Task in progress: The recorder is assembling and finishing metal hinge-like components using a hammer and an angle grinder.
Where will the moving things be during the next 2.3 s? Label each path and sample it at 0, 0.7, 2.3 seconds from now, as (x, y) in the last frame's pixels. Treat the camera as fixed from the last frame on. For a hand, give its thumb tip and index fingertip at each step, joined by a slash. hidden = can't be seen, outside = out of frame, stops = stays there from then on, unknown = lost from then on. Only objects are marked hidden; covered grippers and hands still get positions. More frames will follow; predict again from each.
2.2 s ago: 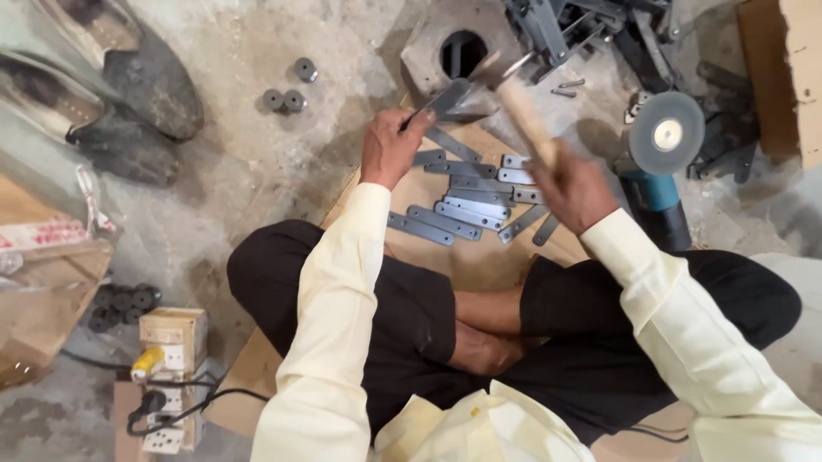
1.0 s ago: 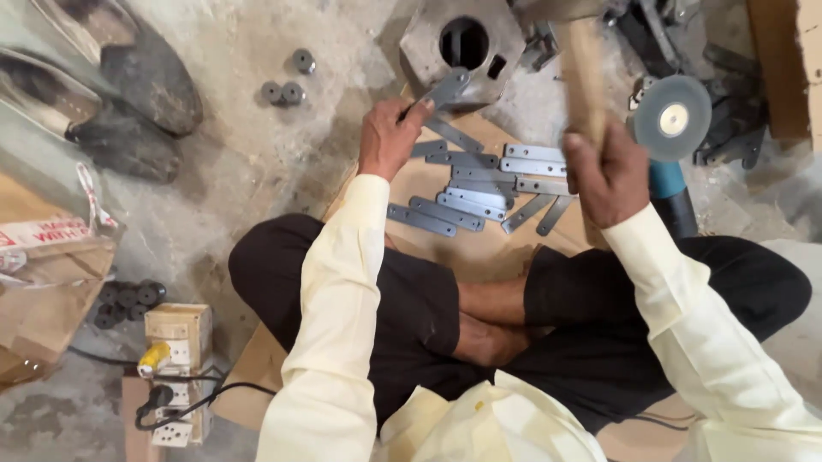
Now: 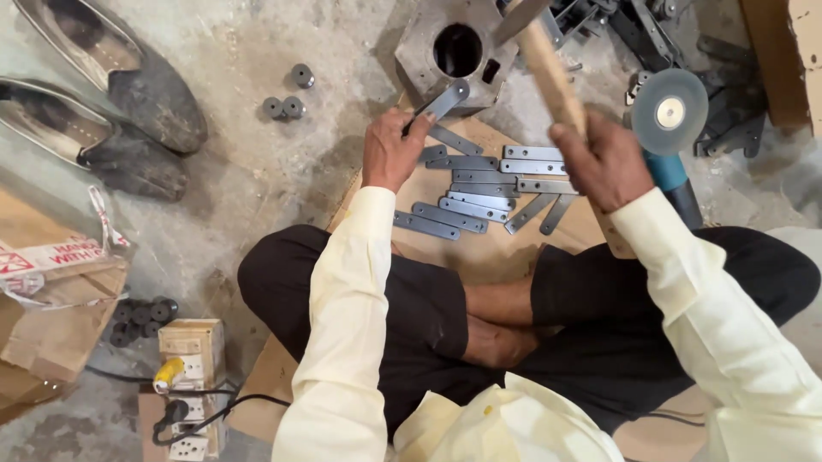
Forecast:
wooden-handled hammer: (560, 103) (530, 131) (561, 217)
riveted metal hinge assembly: (441, 105) (431, 83) hidden
left hand: (432, 111)/(421, 121) (415, 98)/(418, 122) unknown
right hand: (551, 138)/(566, 149) (537, 161)/(552, 145) outside

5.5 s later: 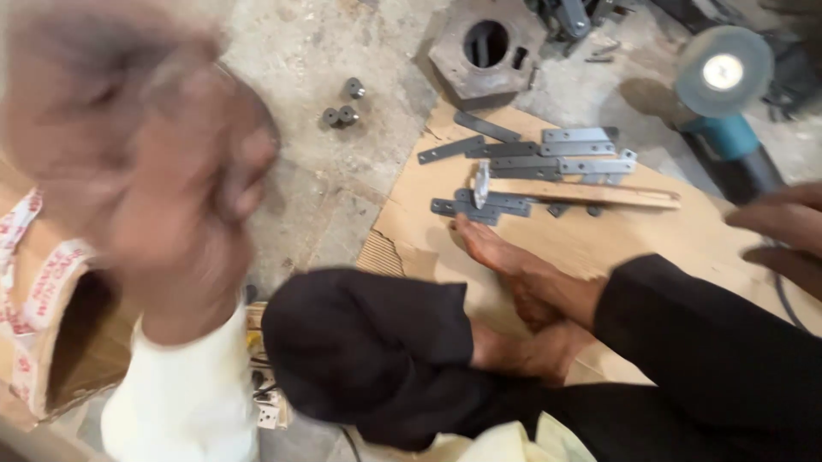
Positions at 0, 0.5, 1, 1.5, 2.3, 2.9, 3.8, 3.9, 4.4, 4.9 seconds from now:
dark metal strip with holes: hidden hidden hidden hidden (521, 122) (485, 98) (483, 83) (483, 84) (485, 90) (485, 83)
left hand: (195, 88)/(211, 65) (466, 35)/(467, 19) (434, 120)/(434, 121) (436, 147)/(430, 142) (510, 137)/(510, 120) (480, 103)/(494, 102) (482, 94)/(490, 102) stops
right hand: (746, 253)/(732, 215) (723, 204)/(707, 174) (680, 143)/(647, 138) (564, 134)/(548, 129) (538, 116)/(531, 110) (588, 78)/(587, 73) (503, 42)/(506, 34) (502, 42)/(503, 36) (492, 56)/(495, 53) (559, 145)/(562, 120)

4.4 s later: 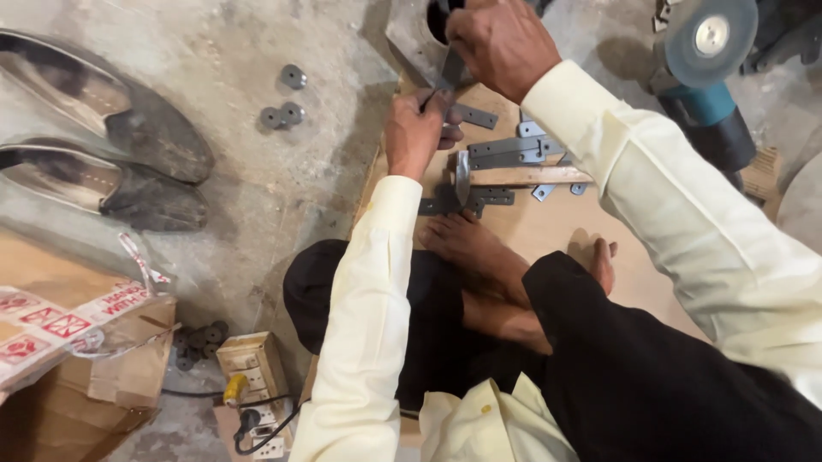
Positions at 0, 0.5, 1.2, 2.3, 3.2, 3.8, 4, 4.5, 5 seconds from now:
wooden-handled hammer: (527, 176) (527, 176) (532, 161) (575, 46) (666, 27) (740, 95) (543, 66) (531, 64) (558, 33)
dark metal strip with holes: (447, 80) (446, 71) stops
right hand: (457, 42)/(460, 39) (533, 154)/(538, 122) (558, 189)/(563, 163) (574, 99)/(611, 21) (577, 80)/(593, 15) (700, 95)/(672, 81) (558, 117)/(569, 52) (548, 135)/(557, 65) (556, 116)/(571, 42)

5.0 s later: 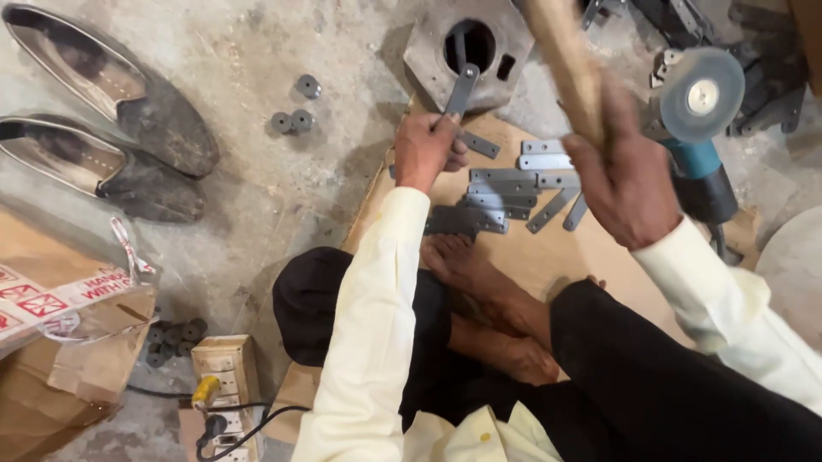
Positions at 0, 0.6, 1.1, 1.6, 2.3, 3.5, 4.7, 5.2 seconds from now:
wooden-handled hammer: (575, 77) (530, 111) (553, 215) (598, 227) stops
dark metal strip with holes: (459, 98) (461, 101) (401, 169) (374, 185) (368, 220) (438, 232) (470, 226) (463, 206)
round metal spacer: (302, 122) (302, 122) (302, 122) (302, 122) (301, 120) (494, 201) (485, 204) (481, 192)
small metal rivet pin: (470, 72) (437, 109) (409, 142) (368, 160) (363, 191) (442, 215) (485, 212) (479, 190)
left hand: (454, 111)/(462, 130) (457, 114)/(465, 133) (400, 190)/(406, 177) (372, 207)/(370, 190) (371, 232)/(371, 217) (429, 217)/(438, 242) (467, 224)/(450, 232) (446, 209)/(449, 188)
right hand: (565, 151)/(584, 87) (549, 169)/(558, 114) (584, 239)/(593, 211) (479, 132)/(472, 113) (306, 127)/(298, 109) (504, 210)/(488, 186) (495, 205)/(477, 185) (491, 206)/(488, 179)

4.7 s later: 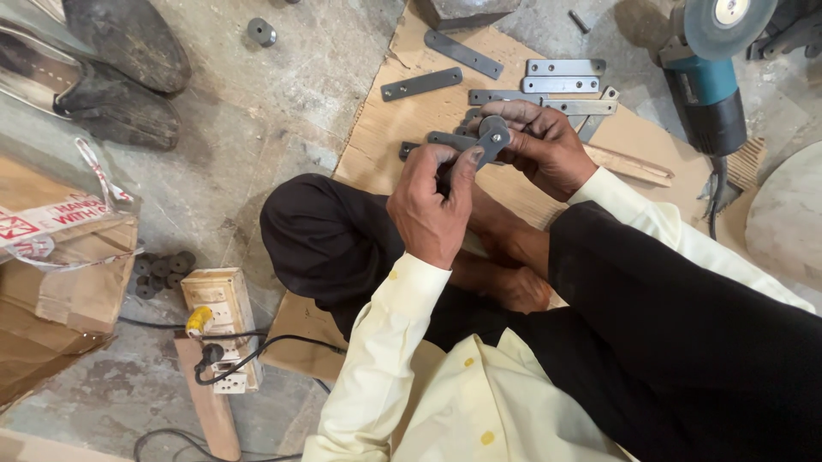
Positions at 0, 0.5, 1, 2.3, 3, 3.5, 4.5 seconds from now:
dark metal strip with holes: (478, 154) (469, 132) (485, 131) (470, 24) (468, 14) (465, 20) (474, 15)
shiny metal strip with holes: (561, 85) (561, 85) (561, 85) (561, 85) (546, 12) (503, 34) (482, 14)
round metal spacer: (495, 131) (492, 115) (509, 109) outside outside outside hidden
small metal rivet pin: (496, 137) (488, 113) hidden outside outside outside outside
left hand: (475, 152)/(454, 161) (450, 136)/(455, 111) (490, 142)/(490, 105) (466, 31)/(475, 53) (465, 28)/(478, 52) (466, 28)/(478, 52) (474, 23)/(459, 17)
right hand: (505, 133)/(486, 109) (502, 133)/(500, 101) (515, 126)/(519, 99) (612, 89)/(610, 68) (550, 6)/(544, 1) (503, 25)/(504, 30) (490, 5)/(490, 25)

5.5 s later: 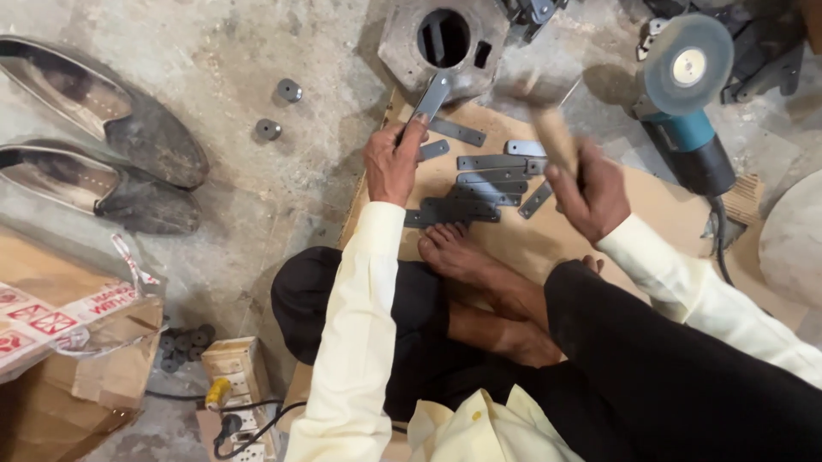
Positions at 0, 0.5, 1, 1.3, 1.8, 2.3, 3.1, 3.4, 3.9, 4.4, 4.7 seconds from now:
wooden-handled hammer: (557, 141) (510, 99) (569, 209) (563, 218) stops
teal angle grinder: (685, 128) (685, 128) (685, 128) (684, 133) (651, 122) (620, 150) (586, 112) (551, 115) (544, 121) (551, 116) (543, 116)
left hand: (420, 118)/(424, 138) (418, 116)/(420, 138) (415, 115)/(416, 140) (416, 119)/(418, 137) (414, 125)/(416, 141) stops
right hand: (550, 169)/(555, 153) (509, 130)/(522, 101) (593, 200)/(612, 170) (672, 167)/(701, 127) (687, 118)/(615, 125) (659, 143)/(601, 139) (567, 143)/(621, 108) (534, 151)/(585, 108) (524, 157)/(570, 105) (531, 152)/(576, 101) (524, 154)/(569, 108)

